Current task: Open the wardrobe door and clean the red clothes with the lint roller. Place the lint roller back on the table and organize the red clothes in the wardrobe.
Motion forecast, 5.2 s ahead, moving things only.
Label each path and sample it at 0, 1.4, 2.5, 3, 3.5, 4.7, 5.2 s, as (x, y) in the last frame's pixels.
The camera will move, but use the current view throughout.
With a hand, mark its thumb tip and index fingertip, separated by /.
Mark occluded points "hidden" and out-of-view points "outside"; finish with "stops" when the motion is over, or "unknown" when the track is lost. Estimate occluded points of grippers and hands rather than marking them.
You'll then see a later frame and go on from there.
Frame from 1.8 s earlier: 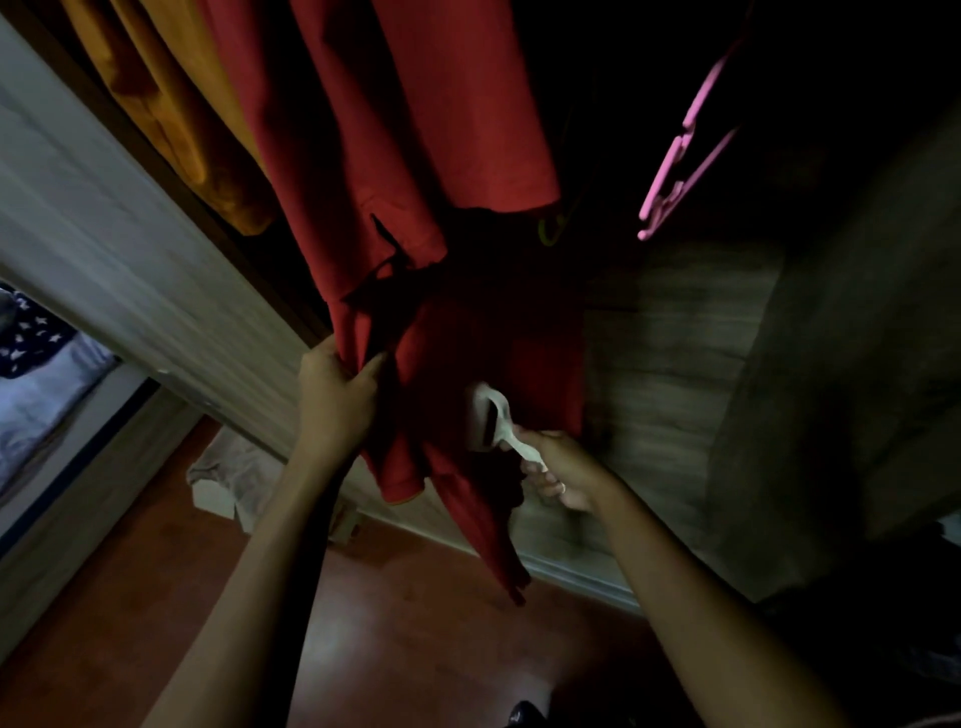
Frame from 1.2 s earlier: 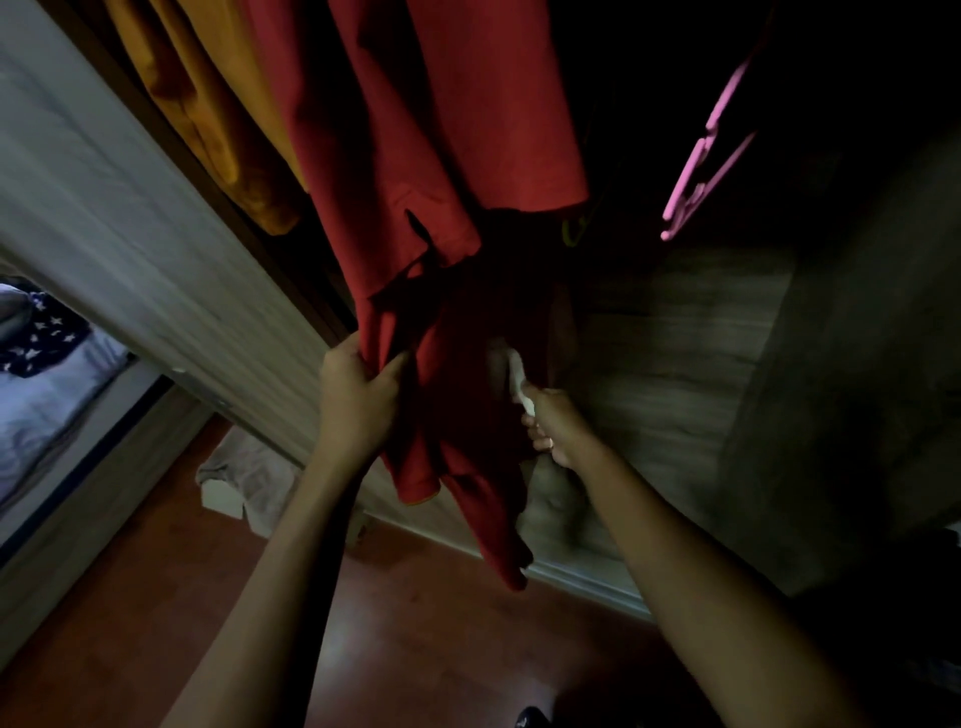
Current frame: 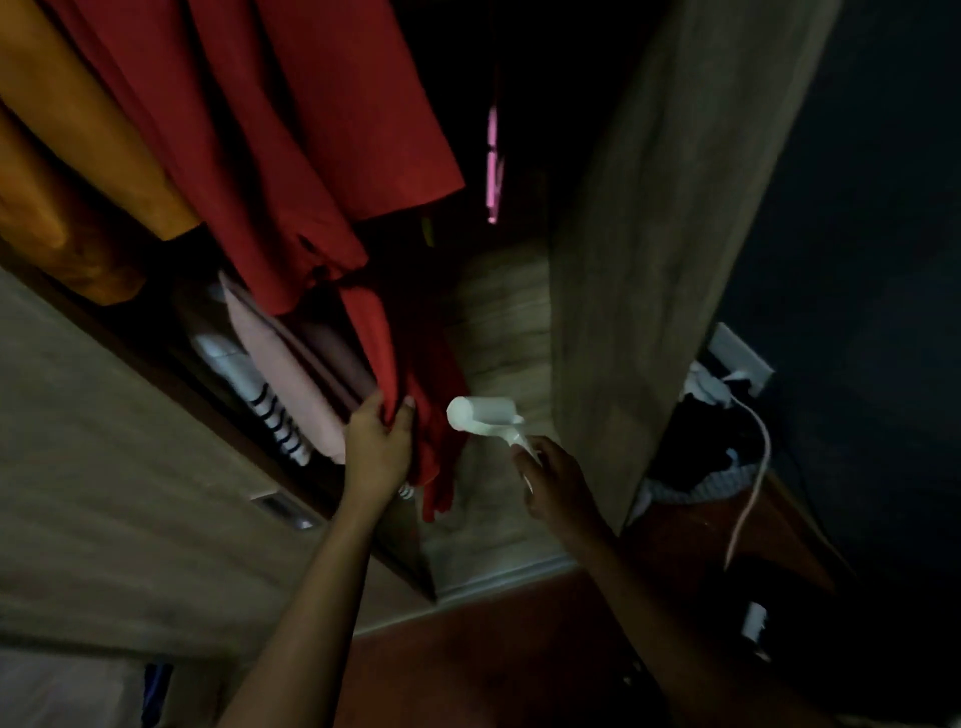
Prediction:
white lint roller: (493, 422) outside outside hidden hidden hidden hidden
red shirt with yellow collar trim: (413, 383) hidden hidden (369, 345) (369, 345) hidden hidden
left hand: (407, 396)/(410, 400) outside outside (520, 280)/(472, 211) outside outside outside
right hand: (514, 447)/(511, 454) outside outside (585, 277)/(581, 250) outside outside outside

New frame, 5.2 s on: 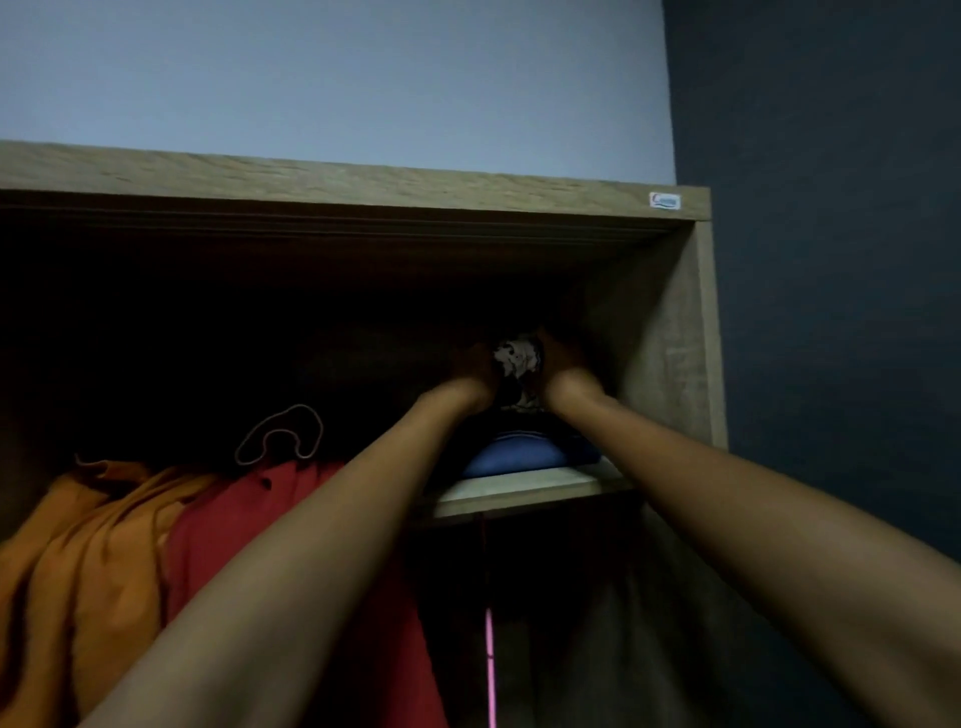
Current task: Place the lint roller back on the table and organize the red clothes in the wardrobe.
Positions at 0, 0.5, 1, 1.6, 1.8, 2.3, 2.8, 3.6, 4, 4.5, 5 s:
red polo shirt with white trim: (368, 630) (368, 630) (310, 632) (224, 676) (181, 702) (196, 727) outside outside outside outside outside
dark patterned garment: (518, 372) (502, 399) (515, 409) stops
left hand: (490, 366)/(478, 350) (488, 397)/(486, 397) (287, 442)/(274, 431) (195, 363)/(221, 373) (109, 390)/(134, 404) (170, 405)/(205, 438) (306, 525)/(310, 489) (286, 464)/(272, 437) (317, 611)/(319, 622) (307, 712)/outside outside
right hand: (524, 364)/(528, 345) (510, 393)/(509, 389) (378, 418)/(377, 396) (334, 435)/(319, 439) (343, 408)/(335, 400) (347, 434)/(333, 427) (350, 469)/(392, 470) (414, 428)/(376, 410) (466, 590)/(444, 568) (400, 695)/(406, 713) (352, 639)/(371, 640)

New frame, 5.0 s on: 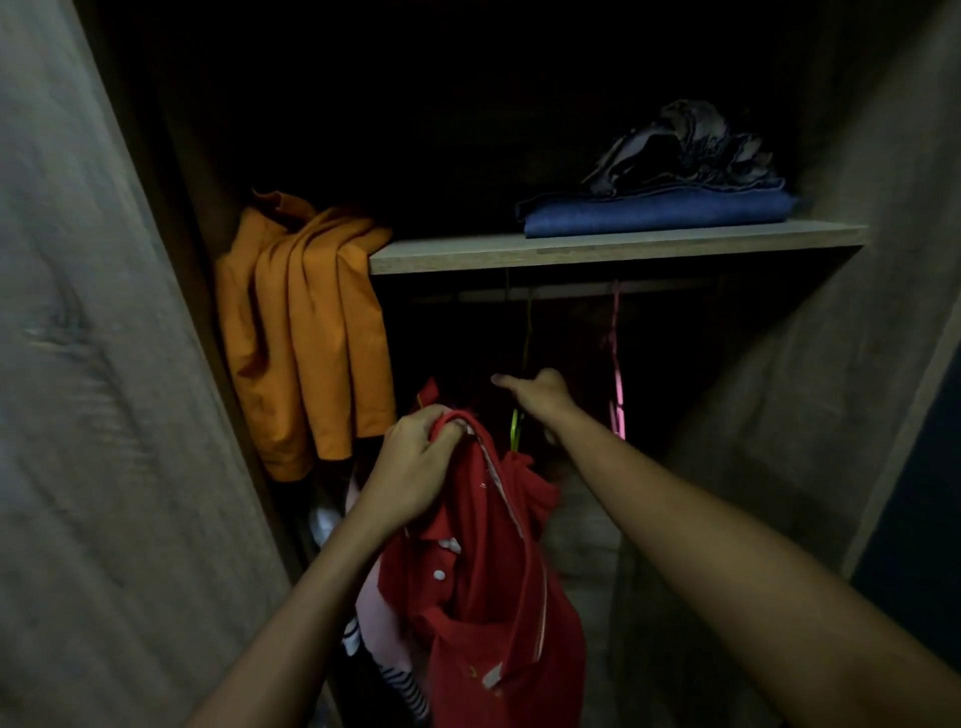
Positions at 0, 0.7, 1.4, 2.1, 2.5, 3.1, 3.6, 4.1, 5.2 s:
red polo shirt with white trim: (488, 600) (476, 580) (428, 673) (548, 723) outside outside outside (603, 726) (751, 725)
green plastic hanger: (520, 408) (524, 388) (554, 460) (722, 463) (918, 422) outside outside outside (834, 482)
left hand: (458, 417)/(471, 434) (446, 366)/(465, 377) (430, 432)/(442, 452) (554, 436)/(539, 453) (628, 443)/(611, 463) (635, 486)/(615, 488) (655, 495)/(650, 494) (661, 391)/(651, 401) (441, 413)/(436, 407)
right hand: (495, 375)/(510, 380) (521, 395)/(519, 389) (555, 512)/(546, 495) (706, 551)/(680, 556) (834, 503)/(804, 480) (952, 470)/(908, 451) (912, 443)/(894, 419) (927, 506)/(877, 492) (906, 511)/(901, 522)

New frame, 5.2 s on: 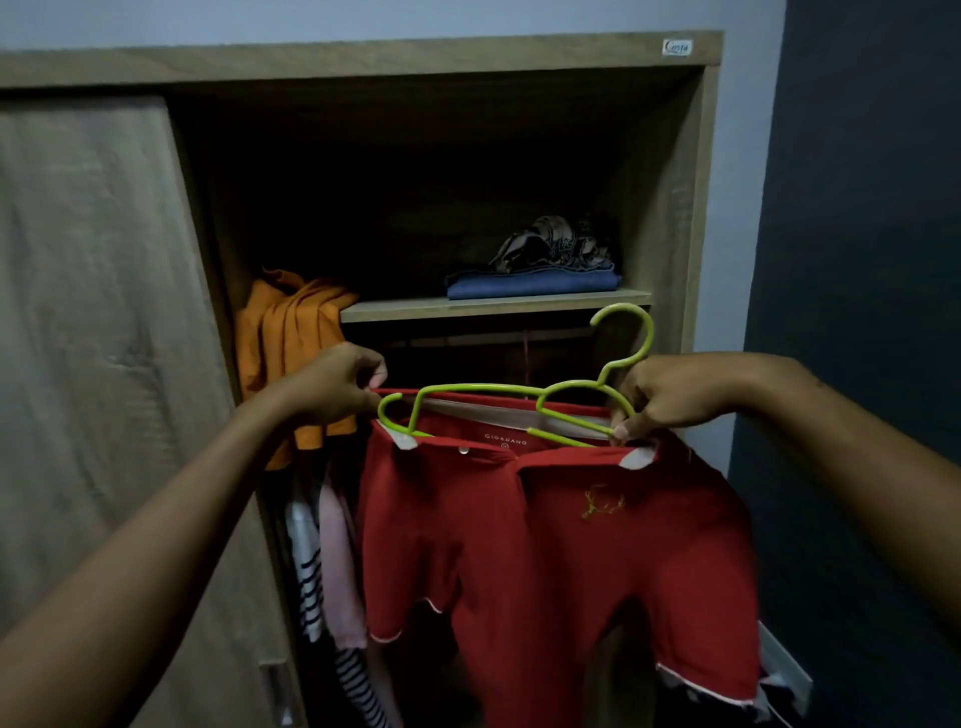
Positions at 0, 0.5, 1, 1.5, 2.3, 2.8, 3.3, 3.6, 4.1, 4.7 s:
red shirt with yellow collar trim: (383, 469) (383, 469) (383, 469) (383, 469) (383, 469) (383, 469) (383, 469) (380, 547) (388, 522) (441, 505)
red polo shirt with white trim: (541, 555) (575, 578) (552, 593) (541, 583) (489, 557) (466, 563) (514, 568) (517, 571) (460, 506) (482, 496)
green plastic hanger: (571, 417) (577, 427) (539, 445) (533, 438) (479, 414) (448, 425) (459, 444) (466, 452) (458, 382) (463, 377)
left hand: (379, 400)/(375, 393) (403, 405)/(394, 395) (453, 413)/(450, 407) (494, 435)/(464, 407) (442, 417)/(409, 441) (413, 428)/(395, 431) (390, 421)/(386, 406) (403, 443)/(379, 410) (403, 434)/(372, 415) (426, 431)/(411, 426)
right hand: (611, 433)/(615, 442) (627, 457)/(655, 456) (569, 451)/(579, 456) (555, 429)/(560, 434) (565, 407)/(553, 383) (517, 413)/(535, 433) (510, 415)/(531, 428) (504, 434)/(520, 462) (464, 400)/(472, 431) (471, 399)/(475, 418)

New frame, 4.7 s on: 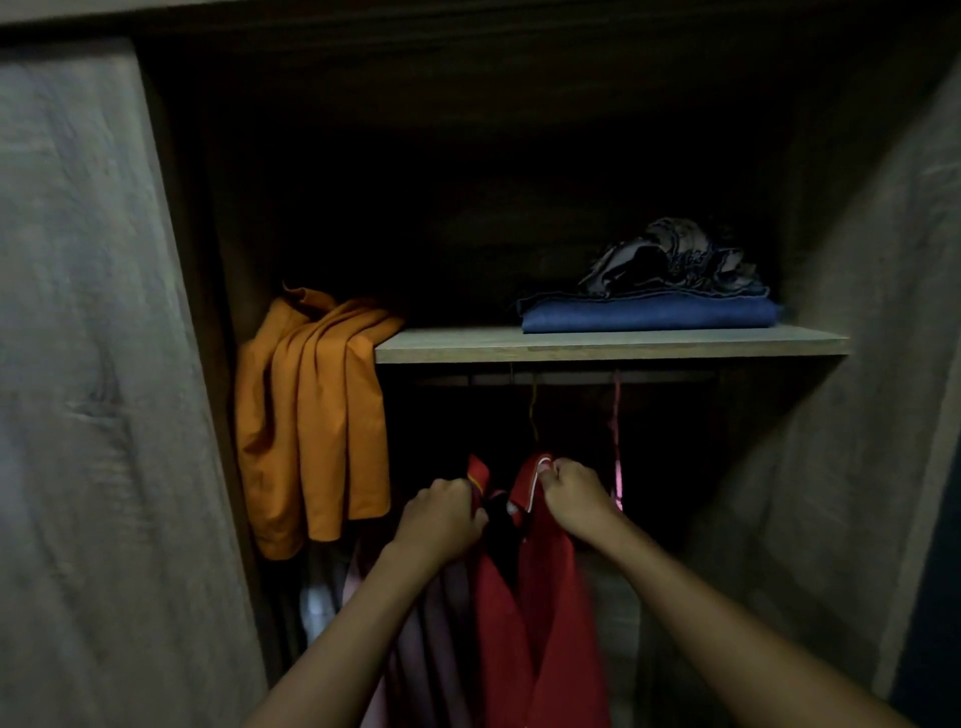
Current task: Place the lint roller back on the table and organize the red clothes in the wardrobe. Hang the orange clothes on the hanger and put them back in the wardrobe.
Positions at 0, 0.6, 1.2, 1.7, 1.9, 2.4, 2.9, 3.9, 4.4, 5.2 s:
red shirt with yellow collar trim: (500, 630) (491, 555) (491, 555) hidden hidden hidden hidden hidden hidden hidden
red polo shirt with white trim: (559, 615) (544, 566) stops
orange shirt: (315, 420) (315, 420) (352, 438) (384, 443) (348, 447) (282, 501) (220, 595) outside outside outside
left hand: (482, 507)/(462, 496) (405, 275)/(402, 284) (387, 312)/(377, 298) (254, 230)/(274, 260) (206, 214)/(235, 258) (329, 334)/(321, 282) (248, 271)/(258, 304) (221, 401)/(250, 396) (439, 545)/(476, 490) (329, 443)/(332, 502)
right hand: (544, 465)/(549, 489) (489, 284)/(491, 317) (394, 253)/(419, 288) (437, 276)/(435, 285) (452, 215)/(432, 230) (372, 154)/(345, 172) (335, 384)/(372, 302) (361, 384)/(316, 400) (408, 389)/(376, 387) (457, 527)/(495, 530)

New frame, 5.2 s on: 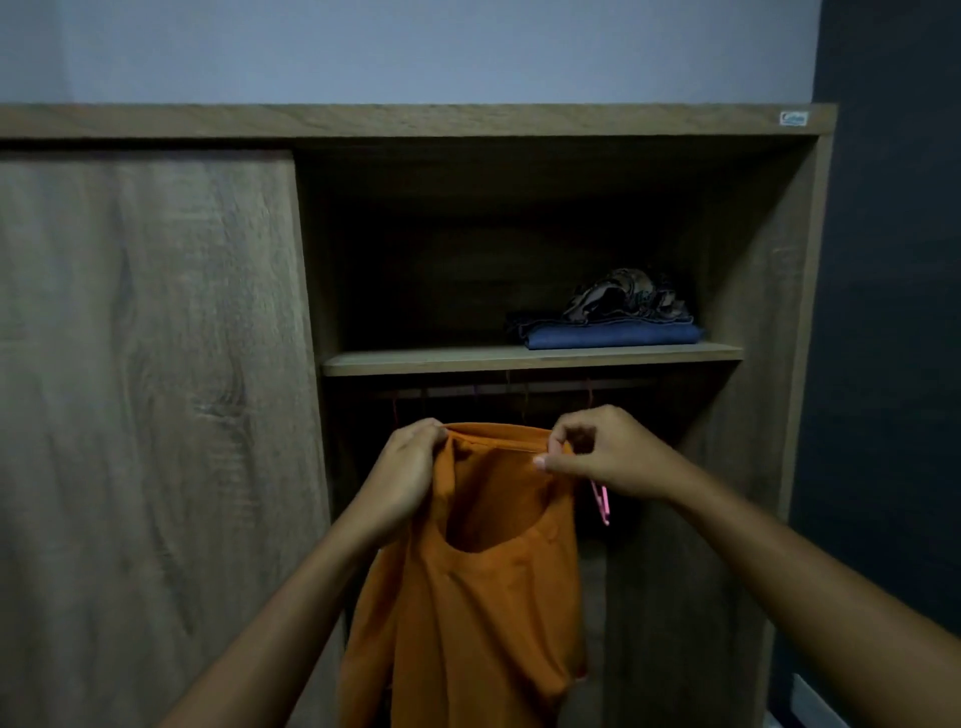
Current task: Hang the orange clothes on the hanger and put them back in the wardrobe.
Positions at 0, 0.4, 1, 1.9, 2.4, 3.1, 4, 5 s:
orange shirt: (480, 593) (471, 600) (508, 607) (530, 595) (535, 535) (535, 551) (645, 609) (842, 653)
pink plastic hanger: (601, 495) (601, 495) (601, 495) (601, 495) (601, 495) (609, 480) (724, 517) (954, 331)
left hand: (439, 419)/(453, 453) (438, 435)/(429, 468) (429, 436)/(441, 464) (487, 466)/(477, 480) (515, 397)/(517, 422) (524, 431)/(536, 439) (631, 426)/(646, 438) (785, 377)/(787, 367)
right hand: (536, 460)/(553, 465) (546, 453)/(535, 442) (534, 470)/(524, 475) (573, 439)/(572, 458) (601, 429)/(606, 436) (596, 451)/(595, 465) (753, 569)/(744, 585) outside/(922, 442)

